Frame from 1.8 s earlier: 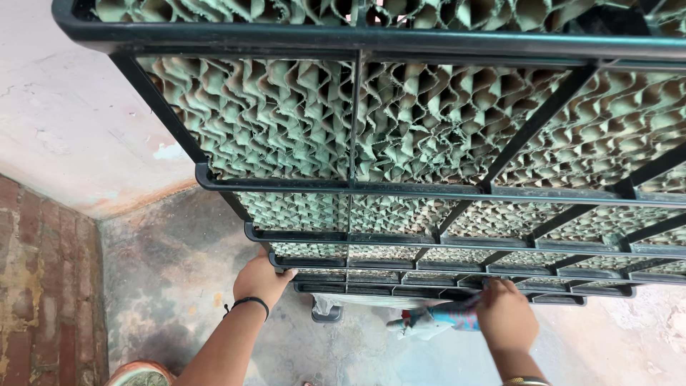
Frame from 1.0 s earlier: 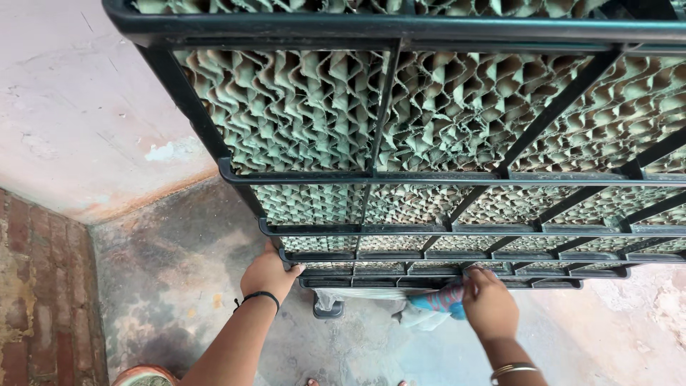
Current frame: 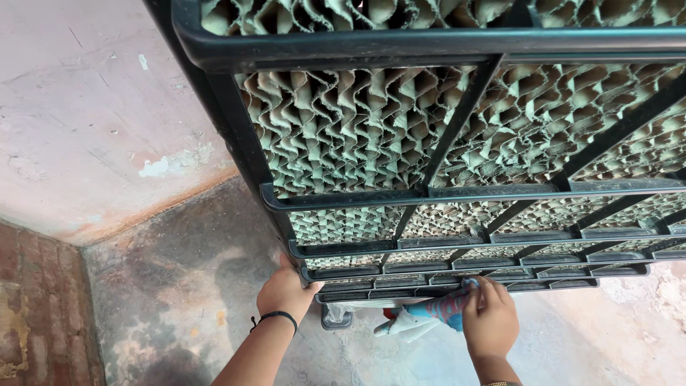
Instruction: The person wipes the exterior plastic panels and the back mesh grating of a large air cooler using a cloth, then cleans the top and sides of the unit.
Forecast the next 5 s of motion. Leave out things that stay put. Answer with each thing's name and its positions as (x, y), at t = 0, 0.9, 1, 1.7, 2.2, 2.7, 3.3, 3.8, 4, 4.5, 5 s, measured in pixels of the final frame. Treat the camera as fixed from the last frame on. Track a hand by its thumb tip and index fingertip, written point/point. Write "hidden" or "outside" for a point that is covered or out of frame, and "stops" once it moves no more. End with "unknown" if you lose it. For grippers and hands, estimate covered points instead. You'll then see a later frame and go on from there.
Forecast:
blue and pink patterned cloth: (437, 311) (427, 315) (419, 317) (426, 321) (427, 319) (357, 328) (361, 323) (335, 335) (309, 338) (313, 337) (370, 352)
left hand: (320, 284)/(292, 264) (317, 286)/(290, 268) (318, 286)/(291, 267) (316, 286)/(290, 268) (317, 288)/(290, 266) (313, 289)/(284, 267) (313, 289)/(284, 266) (308, 295)/(289, 271) (308, 298)/(290, 270) (303, 308)/(292, 267) (356, 366)/(359, 317)
right hand: (473, 286)/(474, 278) (455, 296)/(455, 282) (445, 298)/(449, 286) (450, 304)/(439, 284) (457, 307)/(450, 292) (378, 309)/(373, 293) (392, 307)/(388, 293) (352, 311)/(347, 295) (328, 315)/(320, 300) (343, 317)/(326, 304) (401, 331)/(387, 321)

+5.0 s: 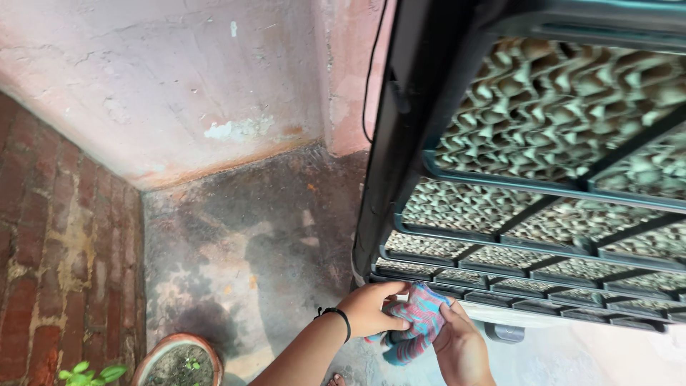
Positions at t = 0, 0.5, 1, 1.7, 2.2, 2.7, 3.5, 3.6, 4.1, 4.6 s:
blue and pink patterned cloth: (418, 320) (454, 321) (459, 288) (490, 323) (414, 313) (379, 279) (379, 296) (377, 295) stops
left hand: (409, 327)/(411, 287) (470, 283)/(461, 276) (430, 244)/(412, 233) (471, 335)/(467, 319) (371, 289)/(363, 285) (371, 261)/(364, 263) (372, 265)/(363, 266) (372, 265)/(362, 266) (367, 261)/(358, 260) (369, 259)/(360, 257)
right hand: (447, 307)/(433, 296) (510, 297)/(487, 293) (538, 284)/(511, 273) (476, 330)/(470, 297) (443, 285)/(435, 284) (386, 279)/(385, 274) (389, 282)/(392, 273) (383, 279)/(387, 267) (391, 274)/(397, 261) (377, 270)/(381, 261)

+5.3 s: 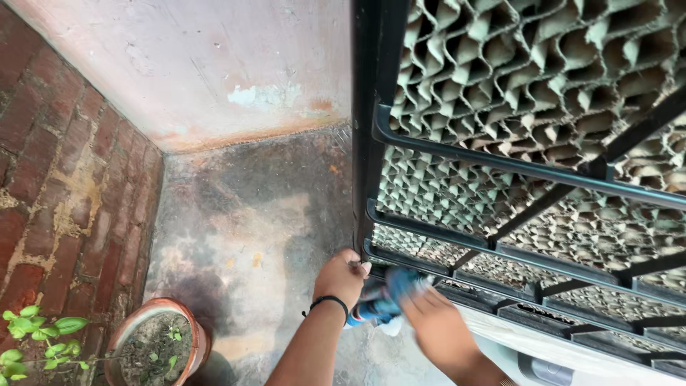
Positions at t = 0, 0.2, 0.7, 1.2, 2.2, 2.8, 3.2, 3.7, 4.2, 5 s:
blue and pink patterned cloth: (389, 299) (407, 315) (403, 322) (405, 318) (412, 317) (411, 328) (415, 328) (412, 326) (406, 316) (365, 318)
left hand: (367, 265)/(359, 263) (368, 266)/(359, 263) (366, 264)/(357, 259) (369, 262)/(360, 258) (366, 262)/(358, 259) (365, 265)/(358, 259) (369, 265)/(361, 260) (367, 265)/(361, 261) (367, 269)/(359, 263) (367, 280)/(358, 276)
right hand: (425, 327)/(401, 291) (451, 336)/(436, 313) (418, 295)/(439, 286) (428, 303)/(439, 295) (447, 307)/(458, 300) (427, 315)/(439, 299) (426, 308)/(427, 286) (433, 311)/(431, 282) (446, 318)/(445, 308) (391, 313)/(404, 300)

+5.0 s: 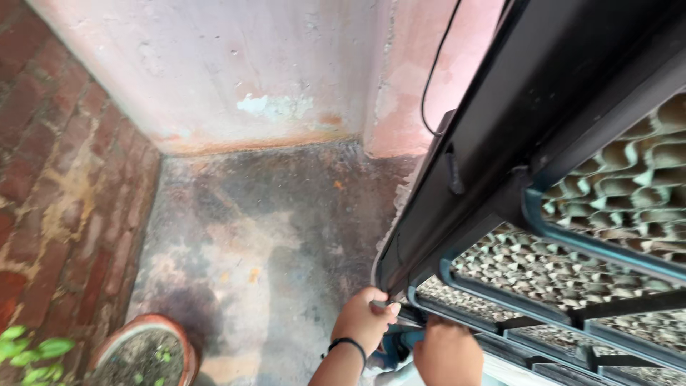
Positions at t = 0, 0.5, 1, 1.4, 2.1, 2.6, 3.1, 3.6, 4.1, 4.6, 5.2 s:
blue and pink patterned cloth: (398, 347) (384, 347) (389, 358) (431, 351) (511, 358) (544, 377) (528, 377) (552, 380) (546, 379) outside outside
left hand: (398, 305)/(386, 301) (394, 306)/(385, 301) (398, 305)/(393, 294) (408, 308)/(401, 299) (418, 297)/(409, 283) (524, 332)/(490, 316) (517, 330)/(504, 326) (520, 331)/(505, 325) (524, 332)/(509, 326) (526, 333)/(510, 328) (531, 331)/(506, 326)
right hand: (426, 341)/(438, 325) (390, 329)/(395, 312) (402, 326)/(409, 311) (478, 360)/(458, 315) outside/(536, 345) (563, 354)/(554, 348) (543, 356)/(544, 344) (583, 381)/(576, 351) (582, 381)/(576, 352) outside (634, 371)/(639, 369)

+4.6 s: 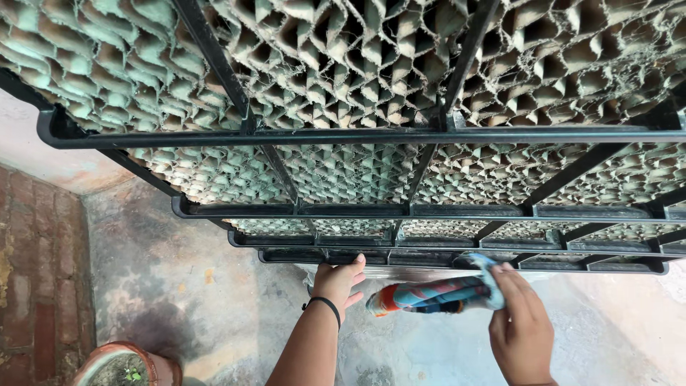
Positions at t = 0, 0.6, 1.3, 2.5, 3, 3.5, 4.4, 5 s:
blue and pink patterned cloth: (445, 293) (434, 287) (431, 292) (491, 292) (489, 299) (505, 314) (495, 309) (523, 319)
left hand: (363, 258)/(358, 258) (366, 254)/(354, 257) (364, 251)/(360, 250) (365, 255)/(360, 252) (385, 258)/(378, 264) (471, 275)/(451, 286) (469, 273)/(455, 281) (463, 270)/(453, 280)
right hand: (499, 301)/(489, 270) (465, 261)/(471, 258) (449, 286)/(457, 270) (547, 298)/(538, 266) (520, 284)/(521, 275) (547, 293)/(534, 284) (537, 291)/(531, 275) (578, 296)/(579, 287)

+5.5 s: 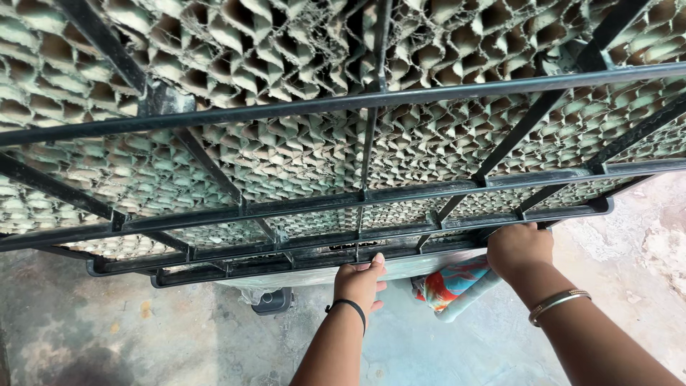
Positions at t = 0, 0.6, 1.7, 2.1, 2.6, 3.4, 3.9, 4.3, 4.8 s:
blue and pink patterned cloth: (459, 285) (444, 285) (452, 284) (362, 296) hidden hidden hidden hidden hidden
left hand: (382, 257)/(374, 268) (376, 257)/(373, 265) (368, 256)/(363, 269) outside/(353, 339) unknown
right hand: (504, 246)/(503, 251) (492, 252)/(485, 254) (506, 268)/(501, 245) (470, 226)/(392, 178) unknown

